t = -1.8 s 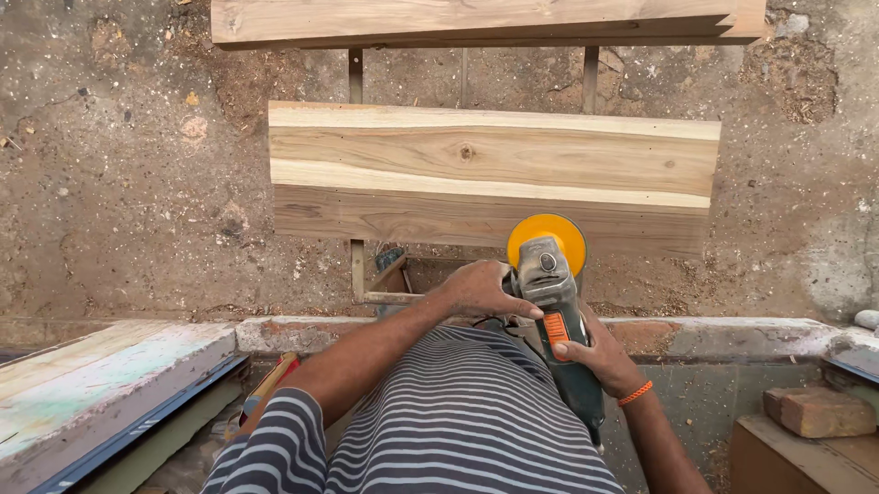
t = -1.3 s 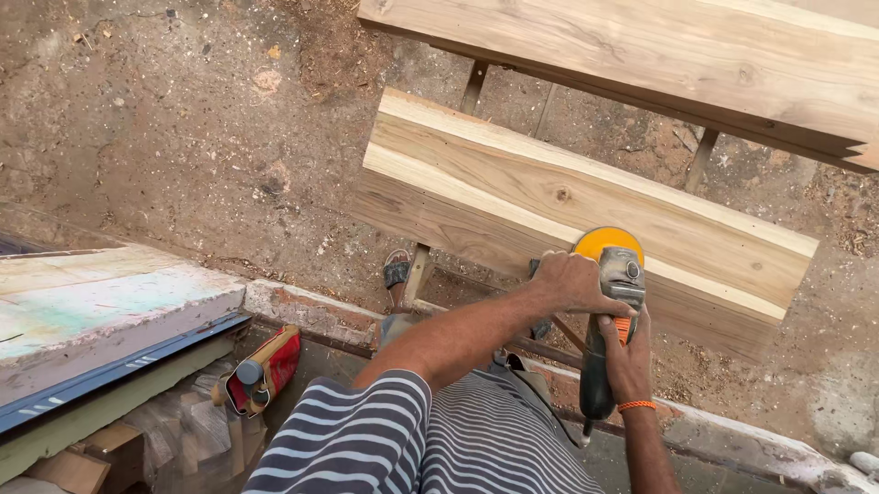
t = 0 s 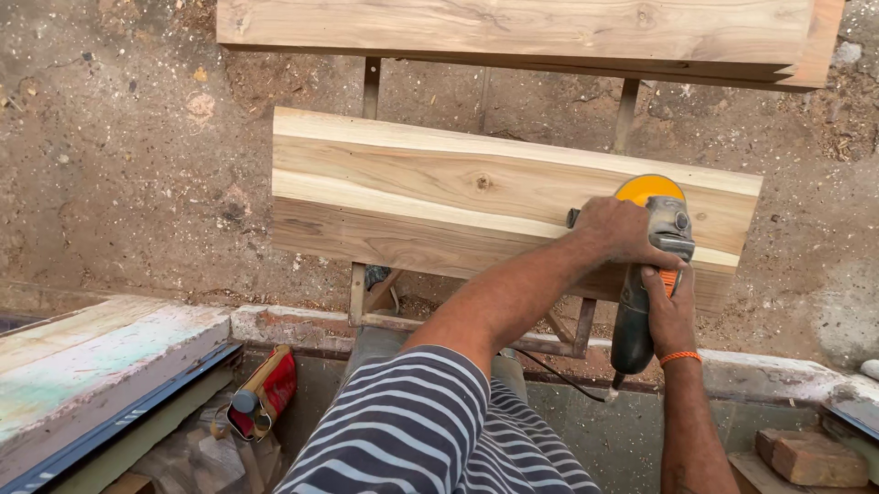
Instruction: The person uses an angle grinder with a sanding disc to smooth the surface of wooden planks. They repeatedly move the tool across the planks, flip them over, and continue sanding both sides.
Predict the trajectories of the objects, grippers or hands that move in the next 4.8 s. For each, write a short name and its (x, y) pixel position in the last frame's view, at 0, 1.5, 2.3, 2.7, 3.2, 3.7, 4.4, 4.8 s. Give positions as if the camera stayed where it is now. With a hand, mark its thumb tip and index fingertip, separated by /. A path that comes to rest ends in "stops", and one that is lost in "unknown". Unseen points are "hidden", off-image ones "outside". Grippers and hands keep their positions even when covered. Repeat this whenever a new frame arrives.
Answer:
angle grinder with yellow sanding disc: (659, 258) (593, 321) (506, 303) (483, 301) (287, 213) (290, 196) (457, 271) (296, 189)
left hand: (672, 272)/(619, 237) (602, 338)/(554, 303) (510, 319)/(466, 295) (485, 321)/(449, 300) (287, 222)/(267, 229) (294, 207)/(275, 216) (451, 288)/(425, 266) (303, 201)/(278, 206)
right hand: (640, 268)/(653, 260) (579, 335)/(599, 312) (494, 323)/(521, 289) (475, 321)/(494, 296) (284, 236)/(311, 191) (285, 221)/(315, 183) (449, 290)/(466, 273) (293, 220)/(326, 175)

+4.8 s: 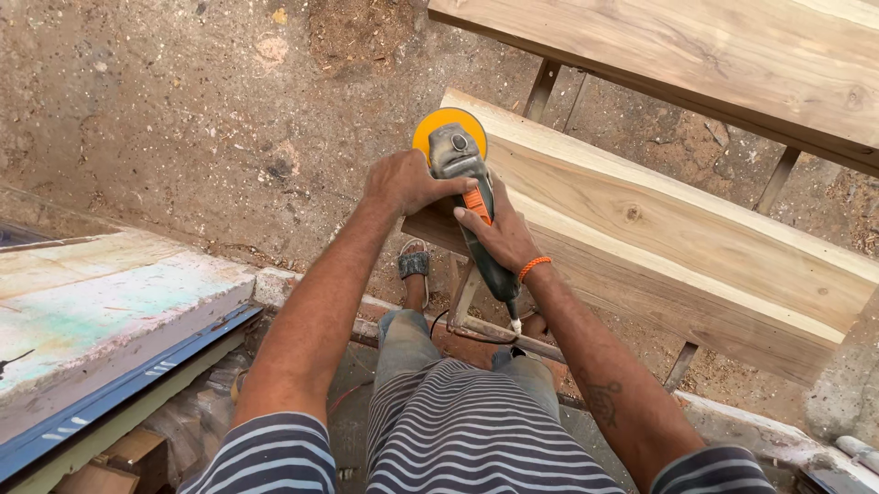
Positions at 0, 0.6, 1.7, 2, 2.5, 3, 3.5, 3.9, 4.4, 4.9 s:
angle grinder with yellow sanding disc: (464, 178) (703, 237) (649, 310) (585, 271) (772, 379) (737, 386) (581, 302) (623, 319) (777, 387) (549, 281)
left hand: (477, 195)/(429, 188) (714, 253)/(648, 220) (648, 324)/(593, 292) (583, 288)/(533, 269) (784, 398)/(729, 341) (749, 407)/(695, 354) (575, 318)/(529, 291) (619, 335)/(570, 303) (800, 412)/(738, 351) (552, 298)/(504, 279)
right hand: (461, 212)/(494, 170) (697, 265)/(712, 238) (650, 341)/(673, 310) (587, 308)/(611, 280) (761, 391)/(761, 378) (732, 401)/(728, 386) (582, 340)/(606, 308) (627, 353)/(648, 325) (760, 397)/(764, 392) (550, 313)/(575, 283)

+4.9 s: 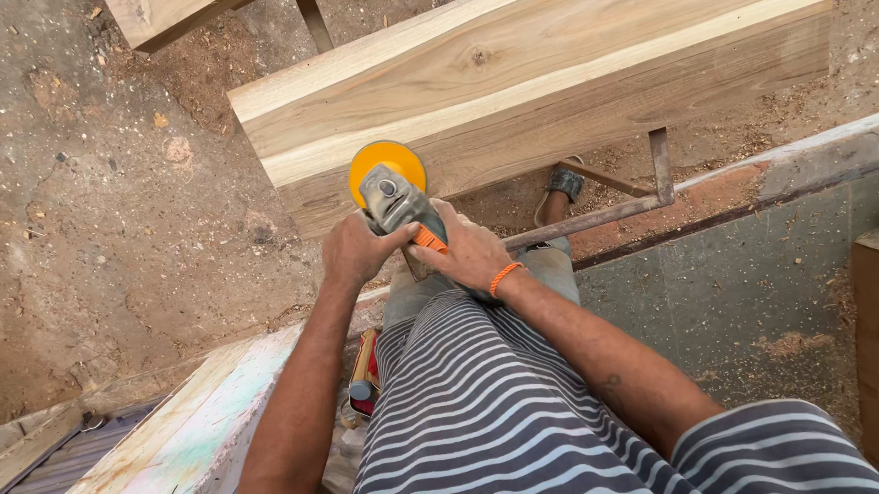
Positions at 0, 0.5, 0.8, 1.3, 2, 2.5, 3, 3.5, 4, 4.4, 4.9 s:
angle grinder with yellow sanding disc: (409, 218) (585, 191) (520, 205) (415, 197) (702, 150) (382, 146) (687, 2) outside outside (769, 86) (773, 62)
left hand: (420, 232)/(384, 241) (594, 207)/(531, 208) (533, 222)/(474, 220) (424, 212)/(381, 222) (720, 163)/(640, 150) (391, 155)/(358, 177) (706, 10)/(611, 27) (834, 8)/(730, 4) (729, 6)/(635, 4) (788, 96)/(697, 70) (784, 77)/(693, 54)
right hand: (416, 250)/(437, 200) (574, 223)/(596, 190) (519, 238)/(539, 200) (427, 235)/(447, 174) (689, 176)/(706, 146) (395, 180)/(414, 123) (686, 32)/outside (795, 27)/(797, 19) (705, 23)/(723, 9) (757, 104)/(761, 96) (763, 84)/(769, 70)

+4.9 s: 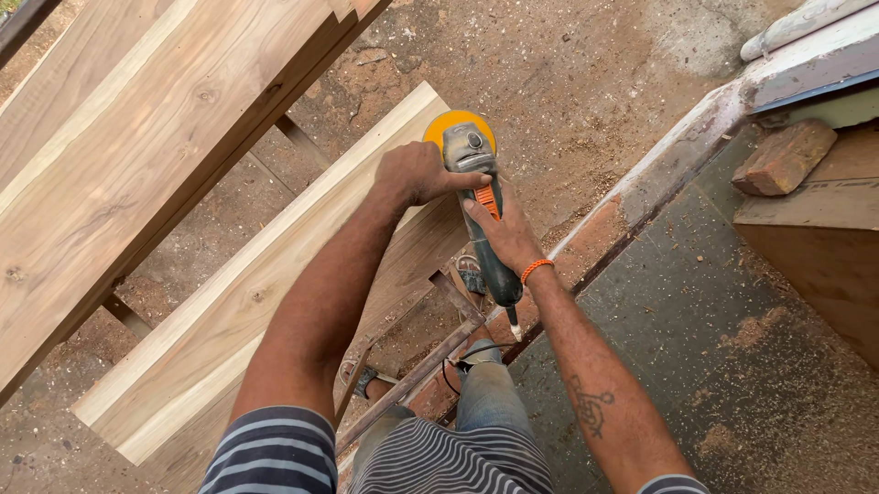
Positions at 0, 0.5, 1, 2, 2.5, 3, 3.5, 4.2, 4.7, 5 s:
angle grinder with yellow sanding disc: (477, 181) (393, 294) (226, 348) (367, 159) (219, 343) (476, 209) (496, 239) (272, 396) (478, 277) (323, 399)
left hand: (484, 193)/(427, 189) (404, 311)/(356, 316) (238, 352)/(228, 372) (376, 168)/(341, 179) (227, 345)/(221, 370) (488, 222)/(439, 233) (507, 252)/(455, 240) (289, 403)/(277, 415) (485, 294)/(447, 278) (325, 413)/(312, 415)
right hand: (467, 206)/(486, 181) (394, 328)/(419, 278) (241, 379)/(242, 313) (372, 188)/(382, 150) (228, 372)/(233, 308) (476, 237)/(489, 188) (496, 265)/(504, 227) (288, 427)/(290, 360) (483, 299)/(486, 277) (332, 422)/(329, 371)

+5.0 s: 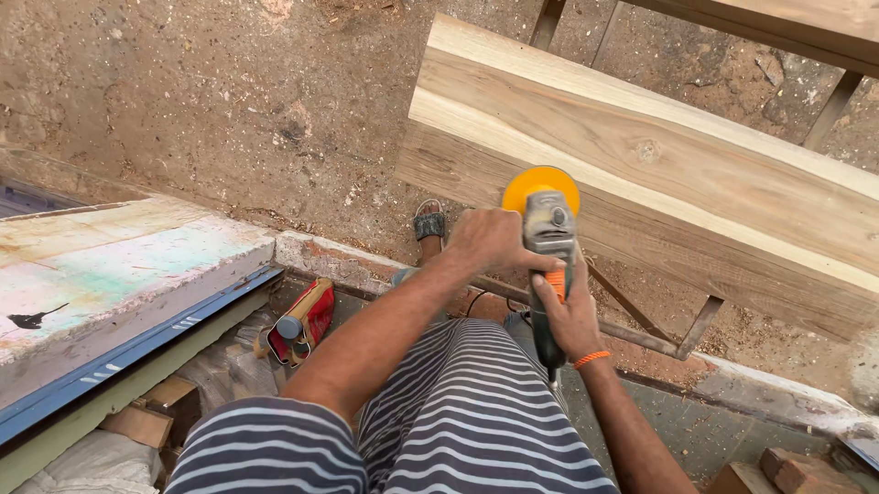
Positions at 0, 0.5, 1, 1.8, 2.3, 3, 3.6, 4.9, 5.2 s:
angle grinder with yellow sanding disc: (551, 257) (440, 97) (652, 121) (722, 145) (597, 94) outside (817, 311) (857, 348) (747, 307)
left hand: (560, 271)/(507, 249) (444, 111)/(402, 112) (662, 137)/(597, 121) (742, 157)/(672, 129) (604, 106)/(537, 99) outside/(866, 200) (832, 332)/(763, 279) (877, 372)/(811, 312) (763, 329)/(696, 282)
right hand: (541, 280)/(571, 244) (426, 126)/(463, 88) (642, 145)/(675, 119) (713, 165)/(724, 149) (593, 122)/(629, 94) outside (805, 323)/(818, 309) (834, 346)/(840, 348) (731, 315)/(760, 301)

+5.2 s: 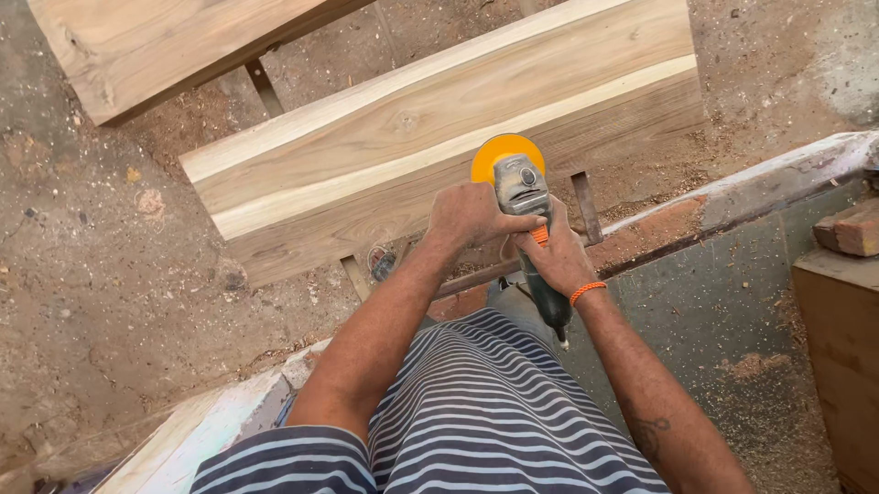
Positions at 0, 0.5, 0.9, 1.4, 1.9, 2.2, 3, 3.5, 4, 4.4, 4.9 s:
angle grinder with yellow sanding disc: (527, 214) (290, 263) (448, 183) (744, 201) (739, 302) (724, 301) (772, 278) (601, 199) (355, 218) (233, 223) (512, 133)
short wooden plank with pale stripes: (446, 134) (446, 134) (446, 134) (446, 134) (454, 122) (446, 133) (445, 154) (463, 176) stops
left hand: (539, 228)/(483, 221) (306, 271)/(279, 287) (458, 197)/(414, 204) (590, 194)/(576, 133) (439, 191)/(484, 152) (400, 167)/(421, 131) (473, 96)/(431, 101) (490, 122)/(473, 123) (358, 225)/(336, 229) (239, 227)/(225, 246) (524, 143)/(474, 140)
right hand: (515, 232)/(543, 196) (292, 287)/(318, 231) (439, 207)/(468, 164) (721, 212)/(751, 185) (742, 299)/(731, 289) (733, 297)/(718, 286) (768, 278)/(784, 263) (580, 223)/(611, 184) (349, 247)/(363, 198) (241, 252)/(257, 199) (508, 158)/(523, 139)

